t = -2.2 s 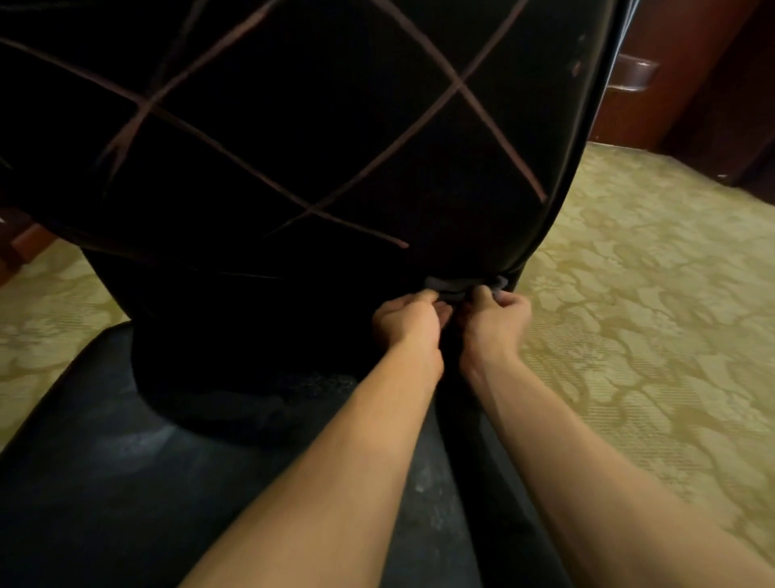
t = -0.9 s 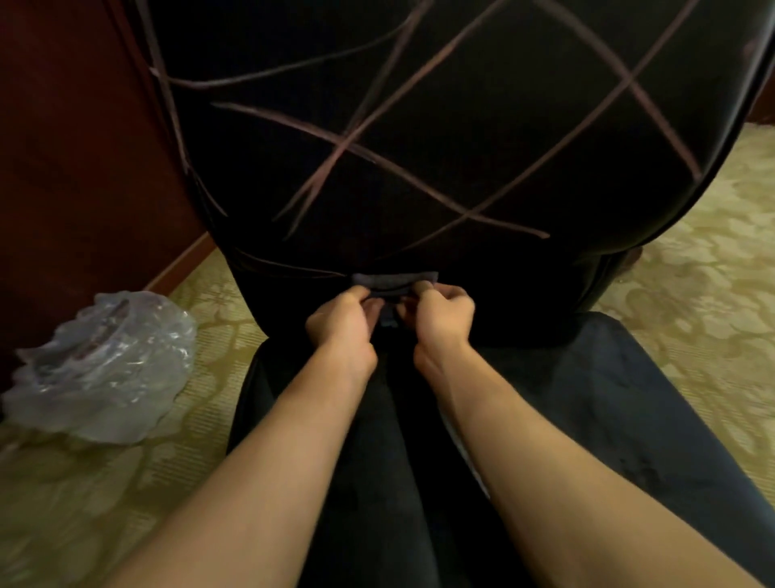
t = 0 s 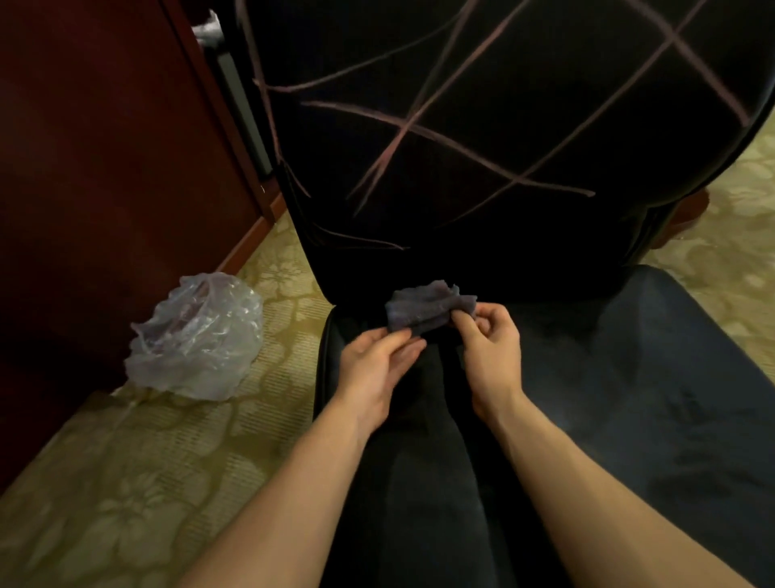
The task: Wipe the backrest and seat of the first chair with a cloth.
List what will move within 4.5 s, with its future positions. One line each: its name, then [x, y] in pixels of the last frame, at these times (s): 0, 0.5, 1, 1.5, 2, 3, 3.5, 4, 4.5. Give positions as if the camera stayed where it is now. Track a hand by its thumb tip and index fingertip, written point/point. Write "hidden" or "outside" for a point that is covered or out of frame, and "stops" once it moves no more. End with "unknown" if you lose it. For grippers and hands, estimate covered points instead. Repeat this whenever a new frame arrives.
dark gray cloth: [429, 307] [421, 306] [425, 285] [418, 256] [343, 265] [388, 257] [339, 270] [324, 282] [370, 262]
left hand: [409, 332]/[409, 325] [406, 324]/[400, 320] [403, 285]/[404, 285] [393, 267]/[396, 265] [324, 272]/[320, 269] [367, 266]/[366, 262] [319, 278]/[312, 277] [318, 295]/[320, 295] [346, 263]/[339, 265]
right hand: [457, 309]/[462, 312] [449, 304]/[452, 313] [435, 298]/[444, 310] [432, 262]/[435, 257] [372, 266]/[372, 267] [405, 267]/[400, 267] [359, 271]/[361, 271] [326, 273]/[340, 277] [399, 254]/[398, 259]

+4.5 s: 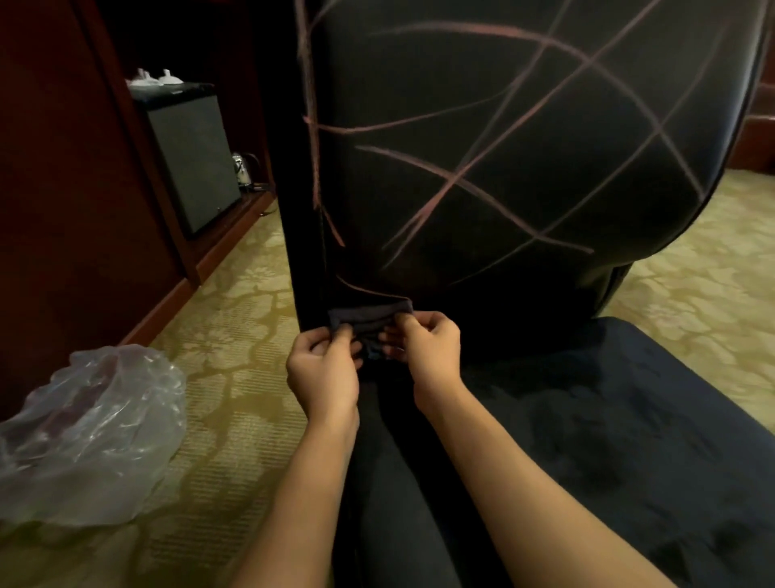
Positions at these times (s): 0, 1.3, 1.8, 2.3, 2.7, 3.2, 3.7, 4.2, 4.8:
dark gray cloth: [369, 323] [596, 288] [481, 296] [339, 323] [330, 301] [317, 294] [305, 190] [295, 57] [290, 21]
left hand: [342, 325]/[333, 328] [590, 303]/[574, 304] [457, 309]/[446, 308] [306, 333]/[297, 336] [304, 299]/[292, 294] [294, 284]/[284, 283] [288, 197]/[272, 196] [292, 55]/[266, 63] [278, 33]/[256, 35]
right hand: [401, 313]/[399, 319] [618, 292]/[618, 295] [500, 297]/[503, 294] [357, 324]/[361, 327] [351, 292]/[361, 300] [346, 293]/[354, 300] [315, 185]/[342, 188] [315, 50]/[344, 56] [299, 11]/[334, 26]

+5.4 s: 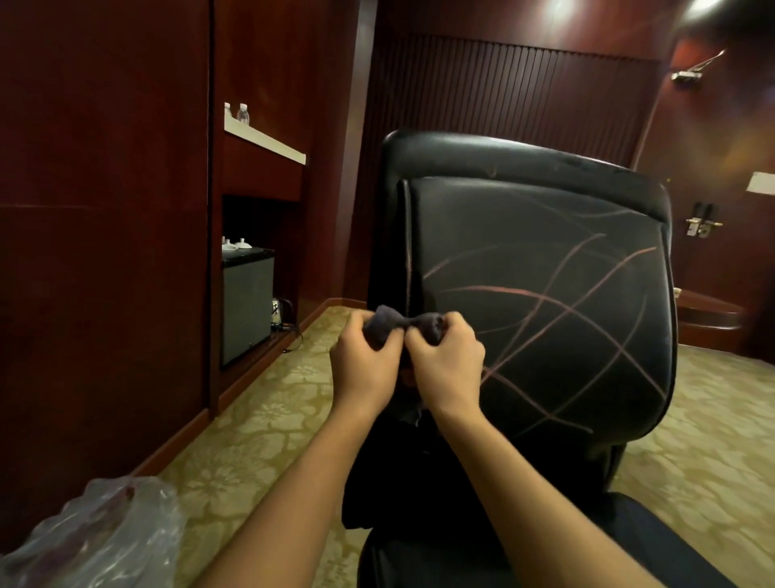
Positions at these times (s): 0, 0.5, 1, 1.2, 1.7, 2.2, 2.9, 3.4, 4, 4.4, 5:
dark gray cloth: [402, 325] [403, 317] [405, 205] [407, 186] [394, 274] [410, 224] [396, 398] [418, 261] [410, 433] [437, 398] [463, 332]
left hand: [397, 328]/[388, 327] [396, 321]/[384, 315] [399, 204]/[385, 205] [401, 168]/[389, 176] [393, 278]/[378, 287] [407, 227]/[394, 231] [394, 402]/[387, 399] [416, 255]/[396, 260] [407, 446]/[397, 450] [438, 346]/[411, 351] [445, 280]/[434, 273]
right hand: [412, 325]/[423, 329] [410, 319]/[422, 325] [412, 200]/[424, 211] [405, 173]/[416, 182] [400, 274]/[407, 276] [423, 219]/[440, 223] [403, 399]/[414, 407] [421, 250]/[434, 257] [420, 430]/[436, 439] [447, 349]/[468, 374] [475, 277]/[492, 294]

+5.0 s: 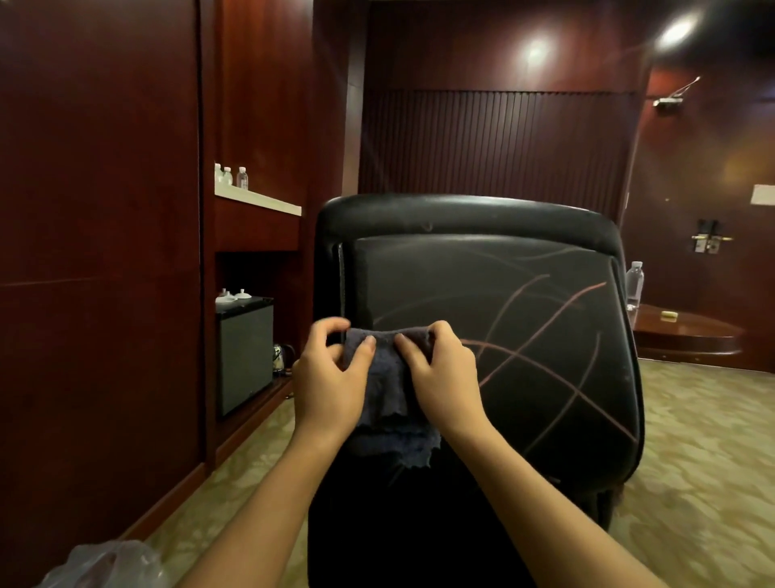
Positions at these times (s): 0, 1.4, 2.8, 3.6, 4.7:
dark gray cloth: [389, 388] [379, 318] [436, 326] [457, 355] [453, 465]
left hand: [370, 337]/[357, 332] [373, 303]/[369, 303] [427, 313]/[426, 304] [442, 341]/[444, 330] [435, 448]/[437, 432]
right hand: [400, 332]/[418, 348] [397, 313]/[397, 312] [446, 307]/[454, 313] [472, 334]/[481, 337] [472, 452]/[487, 444]

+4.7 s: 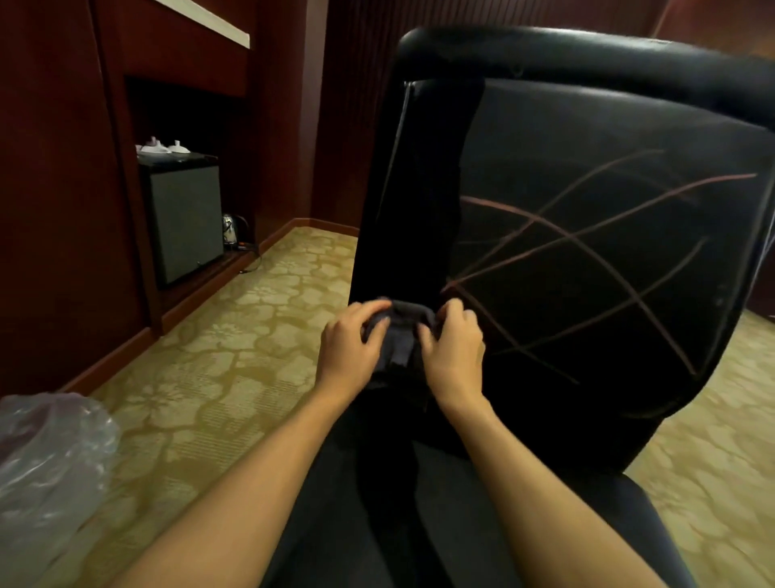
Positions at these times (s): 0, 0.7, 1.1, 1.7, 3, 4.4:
dark gray cloth: [401, 337] [394, 396] [426, 343] [486, 231] [515, 212] [521, 198]
left hand: [383, 319]/[388, 304] [380, 383]/[385, 380] [408, 318]/[407, 312] [471, 228]/[471, 207] [500, 206]/[504, 193] [503, 211]/[509, 187]
right hand: [422, 326]/[439, 319] [416, 385]/[421, 368] [455, 324]/[460, 321] [503, 235]/[507, 221] [541, 213]/[544, 211] [546, 222]/[548, 198]

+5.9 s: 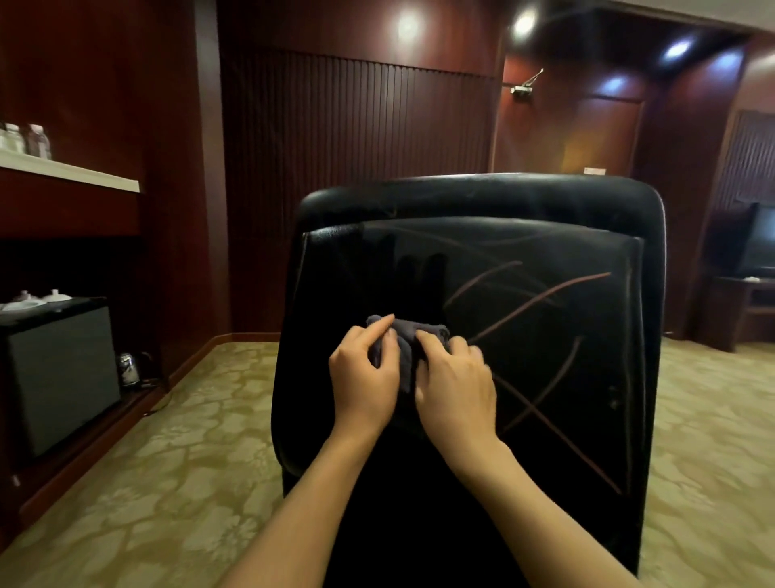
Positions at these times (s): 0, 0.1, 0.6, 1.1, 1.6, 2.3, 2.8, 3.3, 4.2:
dark gray cloth: [406, 346] [406, 337] [422, 250] [407, 404] [418, 370] [412, 532] [414, 531] [422, 520] [362, 497]
left hand: [388, 331]/[393, 314] [395, 317]/[396, 299] [407, 241]/[407, 223] [398, 434]/[396, 400] [404, 387]/[401, 359] [396, 520]/[394, 503] [396, 541]/[394, 531] [401, 521]/[394, 505] [349, 500]/[348, 485]
right hand: [419, 349]/[418, 319] [424, 335]/[420, 312] [442, 240]/[433, 232] [427, 455]/[424, 416] [444, 398]/[441, 363] [434, 534]/[431, 516] [434, 546]/[440, 538] [446, 533]/[452, 516] [384, 508]/[386, 503]

